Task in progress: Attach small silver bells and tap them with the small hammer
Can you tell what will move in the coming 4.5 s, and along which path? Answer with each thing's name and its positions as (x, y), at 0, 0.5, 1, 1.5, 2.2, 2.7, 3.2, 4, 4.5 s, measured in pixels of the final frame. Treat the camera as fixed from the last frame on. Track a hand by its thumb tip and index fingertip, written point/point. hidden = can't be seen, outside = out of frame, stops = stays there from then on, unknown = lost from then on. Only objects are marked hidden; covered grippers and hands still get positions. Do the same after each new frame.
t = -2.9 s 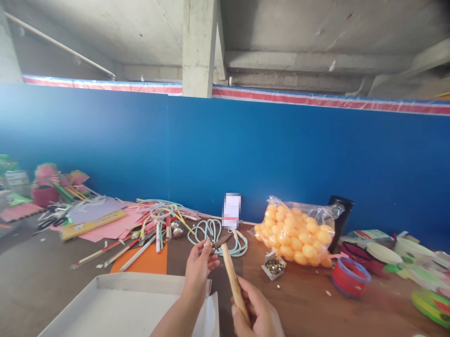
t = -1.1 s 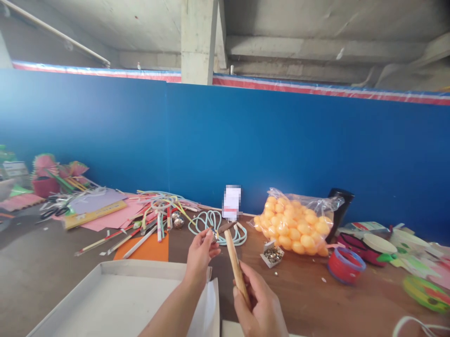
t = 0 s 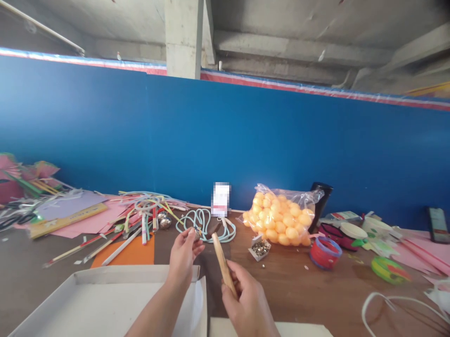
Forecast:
small wooden-handled hammer: (223, 265) (225, 316) stops
orange ball studded with silver bells: (193, 235) (197, 236) (199, 236) (222, 245) (228, 252) (234, 256) stops
left hand: (196, 230)/(194, 230) (198, 231)/(196, 229) (202, 232)/(200, 229) (217, 240)/(222, 238) (228, 251)/(231, 238) (236, 266)/(237, 243) stops
right hand: (230, 286)/(225, 261) (243, 270)/(240, 275) (265, 263)/(263, 263) (256, 260)/(254, 263) (243, 257)/(243, 259) (243, 259)/(242, 259) (244, 259)/(244, 262) stops

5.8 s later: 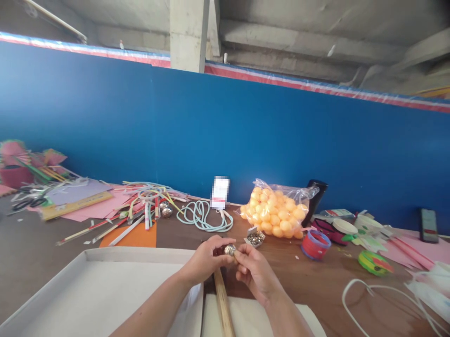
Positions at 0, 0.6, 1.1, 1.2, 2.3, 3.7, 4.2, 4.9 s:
small wooden-handled hammer: (221, 295) (216, 268) (225, 264) (226, 259) (222, 248) stops
orange ball studded with silver bells: (230, 251) (207, 226) (207, 226) (207, 225) (201, 224) stops
left hand: (231, 259)/(236, 242) (210, 225)/(207, 219) (208, 223)/(206, 218) (207, 222)/(206, 218) (203, 221)/(200, 217) stops
right hand: (236, 250)/(240, 255) (218, 291)/(222, 273) (228, 270)/(226, 272) (227, 266)/(227, 268) (226, 262)/(224, 251) stops

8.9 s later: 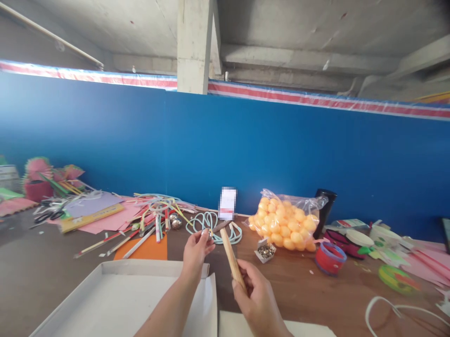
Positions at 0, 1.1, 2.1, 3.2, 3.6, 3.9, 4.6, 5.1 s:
small wooden-handled hammer: (232, 260) (230, 284) (247, 305) stops
orange ball studded with silver bells: (207, 235) (209, 236) (212, 236) (214, 237) (218, 240) (225, 243) (237, 253) (237, 253)
left hand: (207, 230)/(205, 232) (210, 231)/(208, 233) (212, 232)/(210, 233) (216, 233)/(214, 234) (219, 235)/(218, 235) (224, 238)/(224, 239) (237, 251)/(241, 248) (239, 252)/(240, 248)
right hand: (236, 282)/(232, 263) (234, 280)/(231, 275) (265, 249)/(264, 249) (269, 243)/(268, 246) (268, 242)/(268, 245) (266, 242)/(265, 245) (244, 255)/(243, 255) (246, 255)/(244, 258)

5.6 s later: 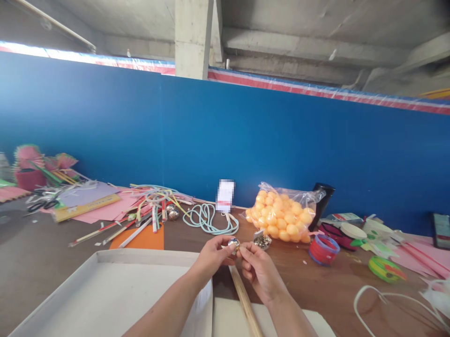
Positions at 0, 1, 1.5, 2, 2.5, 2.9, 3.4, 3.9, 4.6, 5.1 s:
small wooden-handled hammer: (242, 293) (242, 293) (242, 293) (242, 293) (242, 293) (242, 293) (240, 292) (240, 292) (234, 271) (238, 263)
orange ball studded with silver bells: (234, 245) (234, 246) (234, 246) (234, 246) (235, 250) (231, 245) (225, 240) (225, 237) (224, 239) (214, 229)
left hand: (235, 243)/(236, 240) (236, 245)/(237, 240) (235, 245)/(237, 240) (236, 245)/(236, 241) (237, 250)/(237, 243) (235, 244)/(234, 239) (227, 234)/(226, 233) (222, 232)/(226, 230) (227, 236)/(229, 235) (217, 227)/(216, 226)
right hand: (243, 247)/(242, 250) (242, 248)/(242, 251) (242, 248)/(243, 252) (241, 248)/(242, 249) (240, 249)/(238, 245) (239, 247)/(237, 244) (233, 263)/(229, 263) (233, 264)/(232, 262) (234, 274)/(234, 265) (233, 262)/(232, 263)

